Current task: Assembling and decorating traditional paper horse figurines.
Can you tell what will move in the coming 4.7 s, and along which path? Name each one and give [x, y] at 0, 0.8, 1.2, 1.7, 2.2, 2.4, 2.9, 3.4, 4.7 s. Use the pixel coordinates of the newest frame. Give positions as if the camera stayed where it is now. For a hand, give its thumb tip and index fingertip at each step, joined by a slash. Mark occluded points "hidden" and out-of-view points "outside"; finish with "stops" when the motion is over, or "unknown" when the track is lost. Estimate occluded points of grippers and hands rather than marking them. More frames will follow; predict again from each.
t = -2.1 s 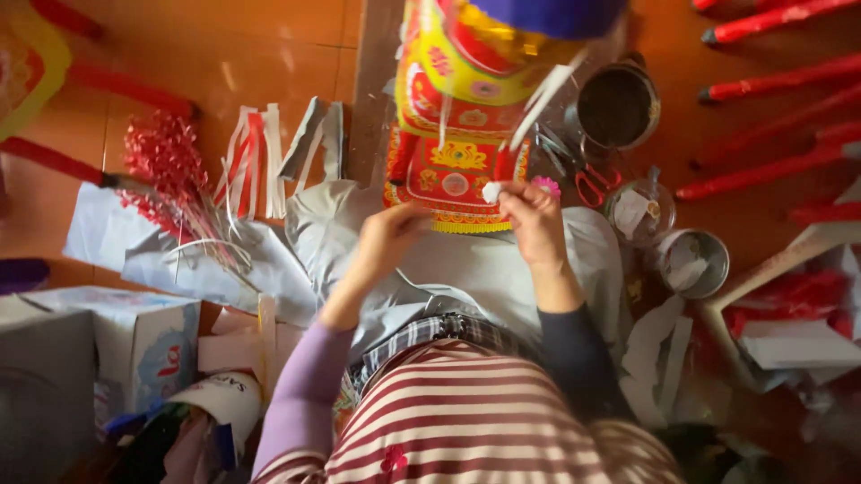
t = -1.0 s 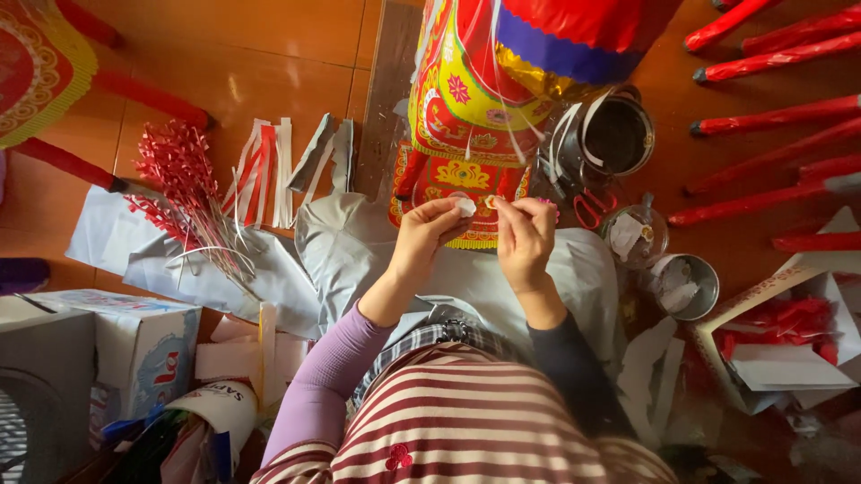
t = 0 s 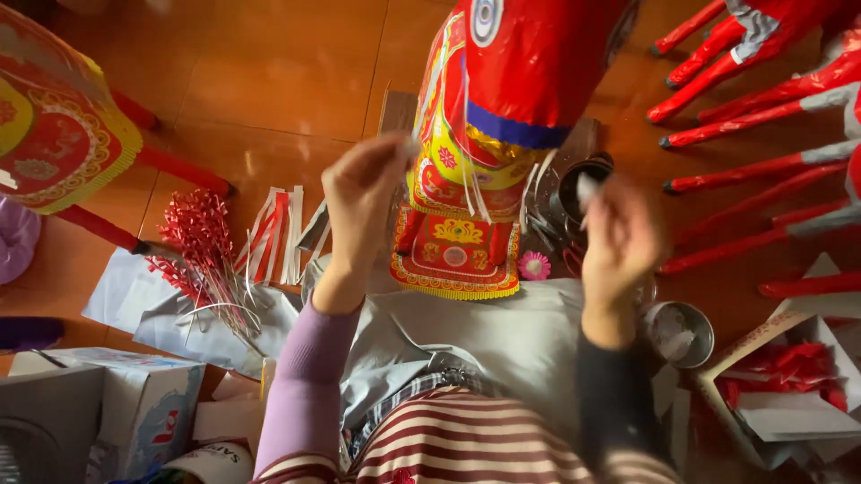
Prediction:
left hand: [403, 160]/[406, 142] [448, 103]/[447, 66] [448, 122]/[453, 75] [475, 147]/[453, 87] [429, 122]/[449, 91] [449, 105]/[455, 46] [349, 165]/[334, 125] [424, 356]/[426, 358] [431, 320]/[430, 310]
right hand: [597, 198]/[602, 193] [579, 125]/[587, 109] [591, 125]/[595, 108] [585, 124]/[597, 104] [587, 123]/[599, 107] [596, 122]/[602, 106] [580, 190]/[584, 181] [619, 323]/[622, 325] [689, 346]/[700, 350]

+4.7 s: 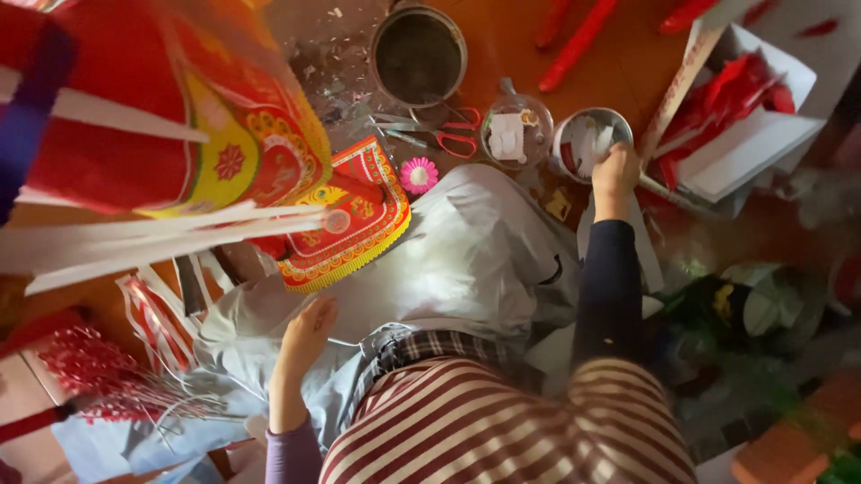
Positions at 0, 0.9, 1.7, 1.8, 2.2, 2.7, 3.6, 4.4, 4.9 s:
white fringed paper cutout: [592, 142] [598, 147] [300, 278] [279, 285] [281, 371] outside outside outside outside
left hand: [334, 311]/[331, 299] [334, 315]/[332, 308] [328, 288]/[337, 281] [303, 290]/[314, 288] [298, 364]/[289, 358] outside outside outside [17, 337]/outside
right hand: [601, 150]/[613, 148] [607, 157]/[614, 144] [331, 287]/[326, 284] [302, 322]/[295, 320] [273, 394]/[258, 376] outside/[29, 330] outside [53, 448]/outside [130, 421]/[9, 294]

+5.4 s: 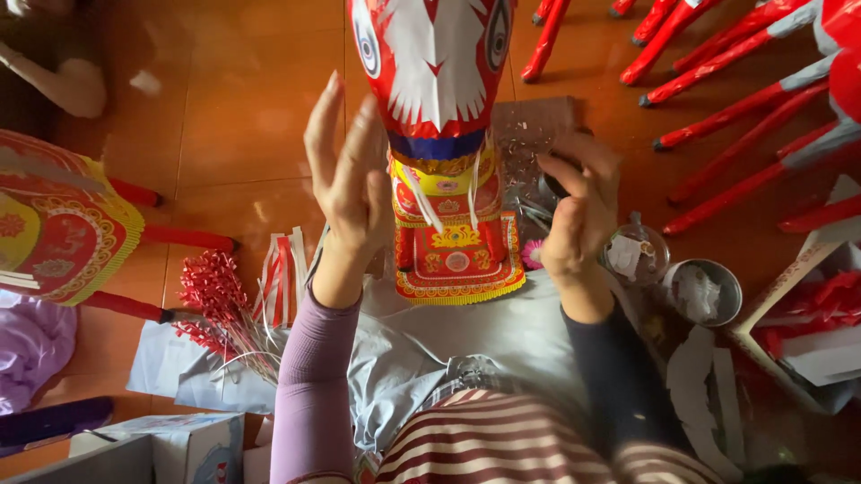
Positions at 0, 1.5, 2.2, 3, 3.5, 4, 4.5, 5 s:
left hand: [376, 161]/[373, 100] [387, 292]/[390, 275] [392, 146]/[352, 77] [416, 126]/[372, 56] [414, 121]/[376, 52] [419, 123]/[366, 52] [422, 123]/[372, 54] [406, 141]/[364, 72]
right hand: [569, 204]/[545, 159] [533, 232]/[535, 230] outside unknown

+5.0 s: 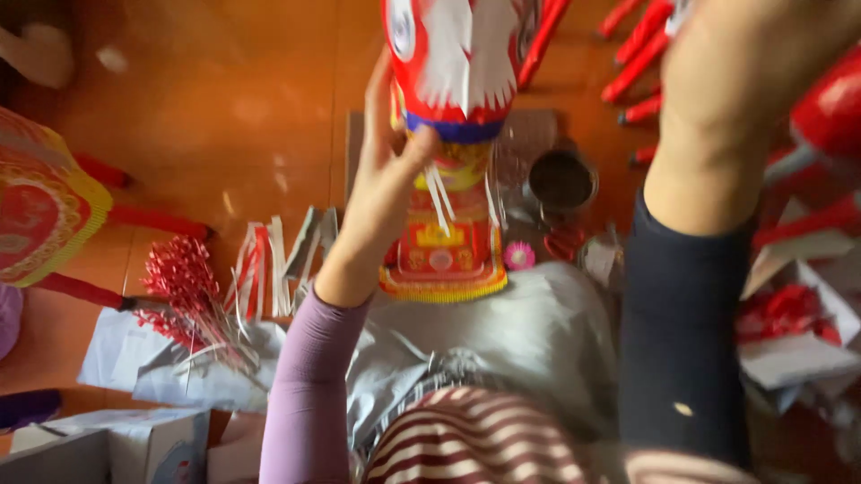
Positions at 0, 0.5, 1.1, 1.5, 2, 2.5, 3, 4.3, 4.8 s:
small folded red paper pieces: hidden hidden hidden hidden [697, 364] [697, 364] [680, 370] [375, 304] [386, 294]
left hand: [432, 126]/[389, 48] [396, 267]/[399, 255] [423, 270]/[430, 264] [415, 349]/[412, 353] [402, 297]/[407, 297] [408, 302]/[411, 300] [401, 304]/[405, 302] [384, 307]/[386, 301] [393, 303]/[397, 295]
right hand: [616, 25]/[626, 14] [509, 243]/[514, 245] [567, 245]/[569, 237] [676, 332]/[679, 327] [730, 380]/[724, 380] [674, 371]/[677, 360] [692, 380]/[687, 386] [626, 230]/[630, 224] unknown

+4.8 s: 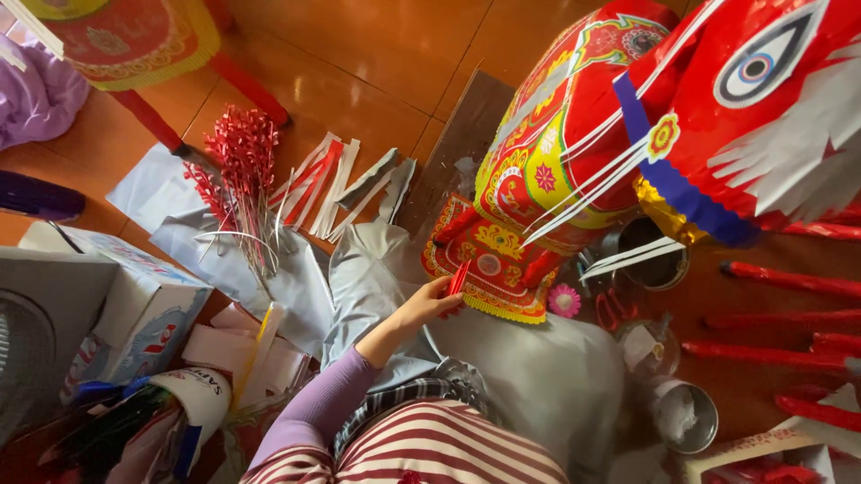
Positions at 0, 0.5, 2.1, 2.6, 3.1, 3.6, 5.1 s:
small folded red paper pieces: [457, 282] [463, 289] [473, 296] [482, 302] [489, 305] [486, 301] [470, 314]
left hand: [460, 295]/[463, 286] [465, 301]/[468, 295] [475, 292]/[483, 292] [481, 312]/[489, 304] [485, 316]/[490, 313] [480, 311]/[487, 304] [475, 306]/[482, 311]

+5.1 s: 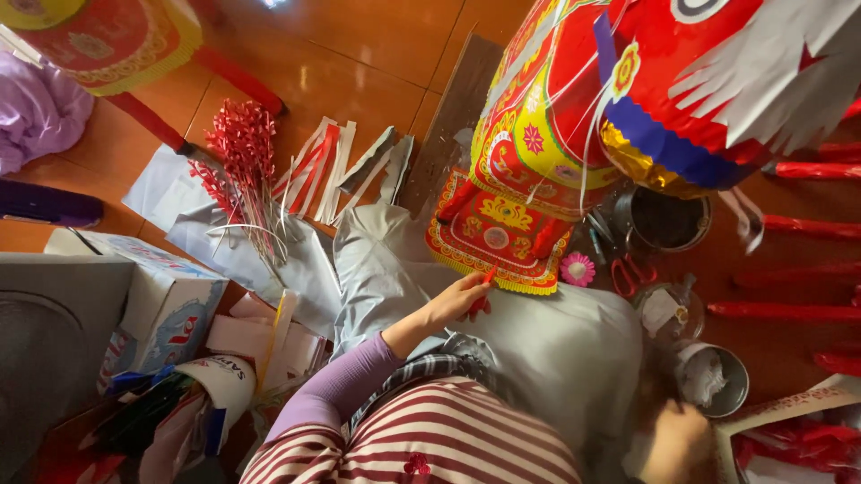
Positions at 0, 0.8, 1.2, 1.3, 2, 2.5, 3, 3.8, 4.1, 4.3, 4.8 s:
small folded red paper pieces: [483, 290] hidden hidden hidden [497, 318] [500, 316] [494, 317] [500, 316] [493, 315] stops
left hand: [487, 282]/[495, 287] [499, 325]/[496, 334] [496, 325]/[490, 326] [494, 325]/[490, 326] [490, 317]/[497, 317] [482, 315]/[484, 315] [485, 316]/[483, 317] [500, 317]/[496, 306] [491, 329]/[494, 310] [486, 325]/[491, 318] [485, 327]/[488, 325]
right hand: [667, 393]/[674, 399] [502, 323]/[503, 315] [498, 319]/[500, 313] [496, 319]/[498, 314] [513, 319]/[516, 316] [524, 320]/[527, 318] [511, 318]/[512, 310] [509, 317]/[508, 311] [513, 317]/[513, 308] [520, 321]/[519, 314] [508, 319]/[508, 312]

